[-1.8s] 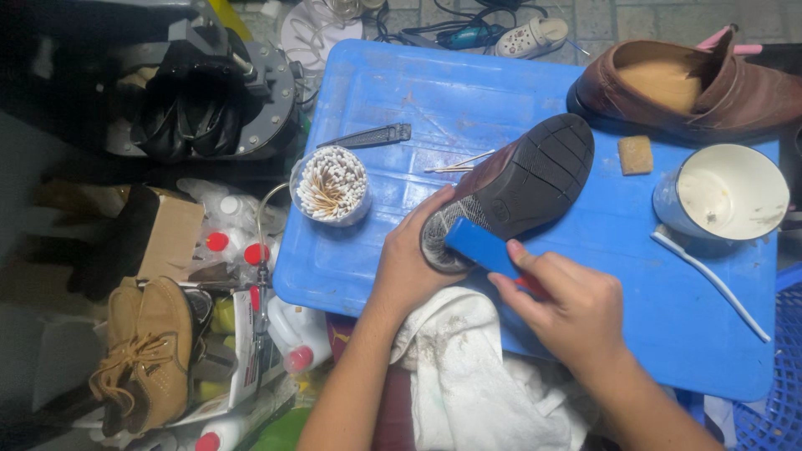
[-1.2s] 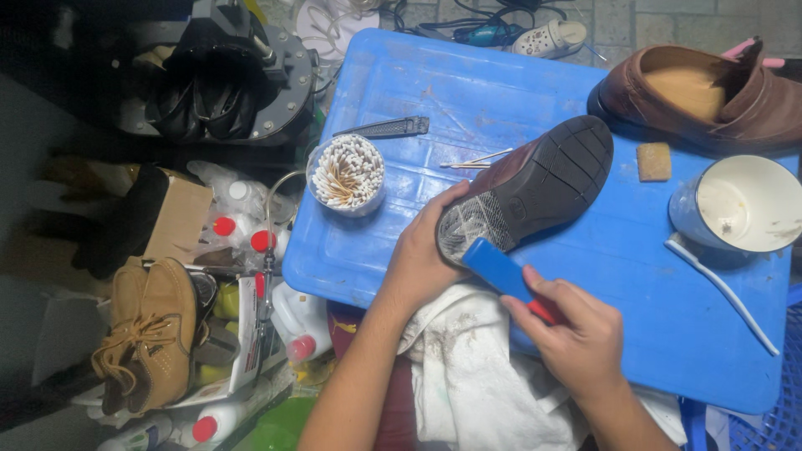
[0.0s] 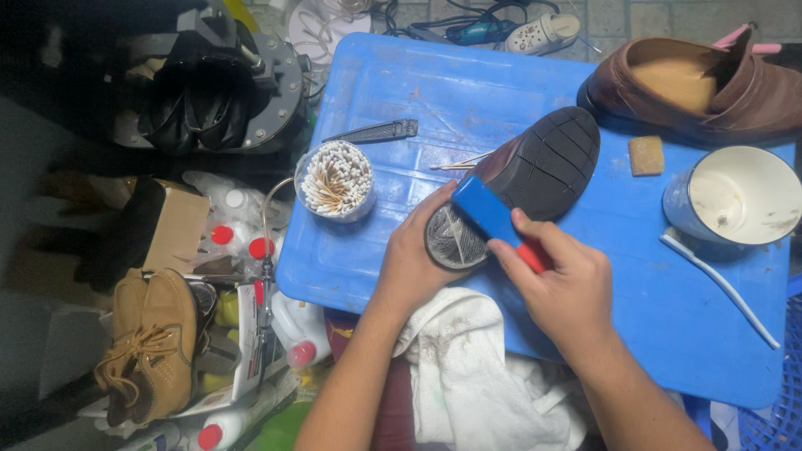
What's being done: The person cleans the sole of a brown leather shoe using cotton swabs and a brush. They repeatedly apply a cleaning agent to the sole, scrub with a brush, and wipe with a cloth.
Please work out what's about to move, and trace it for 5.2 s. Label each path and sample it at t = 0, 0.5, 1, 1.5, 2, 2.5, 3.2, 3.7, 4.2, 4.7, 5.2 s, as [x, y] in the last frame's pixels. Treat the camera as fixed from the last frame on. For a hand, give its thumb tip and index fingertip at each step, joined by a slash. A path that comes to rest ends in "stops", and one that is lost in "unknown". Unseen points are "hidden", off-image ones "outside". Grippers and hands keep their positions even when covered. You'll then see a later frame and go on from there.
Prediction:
brown leather shoe: [520, 179] [523, 181] [526, 180] [529, 182] [530, 185] [527, 183] [514, 190] [530, 192] [533, 183] stops
blue and red scrub brush: [497, 222] [489, 259] [502, 227] [498, 230] [494, 247] [475, 242] [540, 290] [555, 267] [547, 246] [537, 237] [534, 252]
left hand: [483, 261]/[453, 187] [484, 264]/[462, 189] [487, 262]/[458, 186] [489, 263]/[462, 185] [491, 268]/[465, 191] [488, 262]/[462, 188] [504, 271]/[457, 211] [529, 283]/[480, 205] [528, 279]/[485, 209] stops
right hand: [495, 248]/[518, 218] [494, 286]/[505, 251] [500, 255]/[521, 224] [499, 258]/[516, 226] [495, 280]/[512, 243] [479, 274]/[494, 241] [539, 317]/[552, 281] [558, 298]/[570, 265] [549, 276]/[560, 250] [538, 266]/[546, 244] [533, 281]/[546, 254]

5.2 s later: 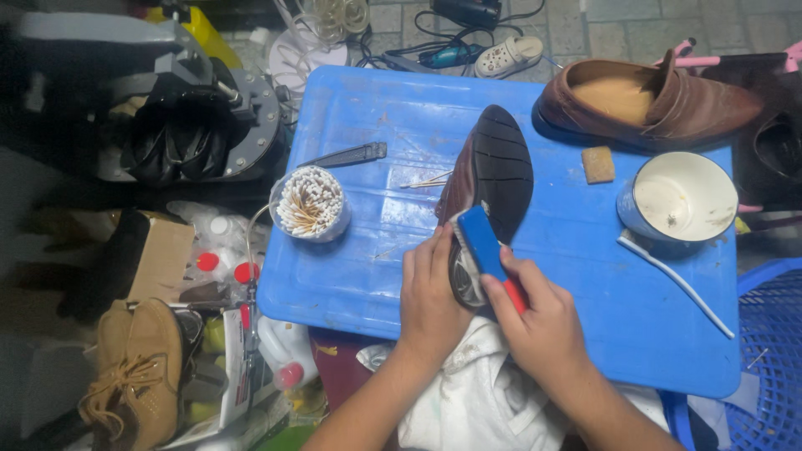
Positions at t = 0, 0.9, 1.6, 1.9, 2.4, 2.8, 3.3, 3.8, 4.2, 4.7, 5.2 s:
brown leather shoe: [484, 194] [484, 205] [488, 202] [488, 206] [490, 208] [488, 207] [490, 209] [490, 207] [490, 204] [492, 200] [483, 213]
blue and red scrub brush: [490, 258] [515, 319] [515, 259] [534, 307] [530, 304] [509, 283] [504, 289] [497, 288] [486, 270] [494, 242] [594, 202]
right hand: [490, 285]/[502, 259] [512, 343]/[524, 308] [514, 282]/[525, 256] [531, 329]/[544, 299] [527, 327]/[540, 303] [512, 314]/[525, 278] [509, 319]/[518, 284] [504, 325]/[513, 286] [496, 296]/[500, 259] [500, 269]/[508, 236] [604, 252]/[612, 205]

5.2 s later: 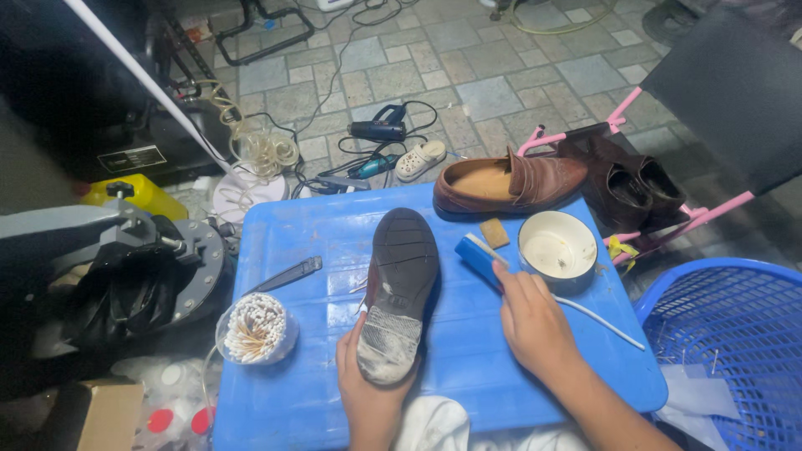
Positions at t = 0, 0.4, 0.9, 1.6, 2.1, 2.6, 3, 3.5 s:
brown leather shoe: [399, 294] [377, 289] [371, 308] [364, 314] [366, 313] [369, 309] [384, 298] [386, 293]
blue and red scrub brush: [485, 264] [465, 264] stops
white cloth: [451, 430] [451, 430] [445, 414] [415, 412] [417, 417] [433, 443] outside outside
left hand: [418, 358]/[362, 314] [403, 356]/[349, 319] [362, 386]/[331, 319] [361, 389]/[334, 322] [359, 390]/[334, 324] [358, 388]/[330, 322] [390, 371]/[344, 314] [395, 363]/[342, 309]
right hand: [507, 304]/[498, 264] [472, 319]/[471, 289] [480, 330]/[478, 327] [384, 330]/[361, 308] [393, 357]/[366, 336] [441, 386]/[420, 377] outside outside/[436, 405]

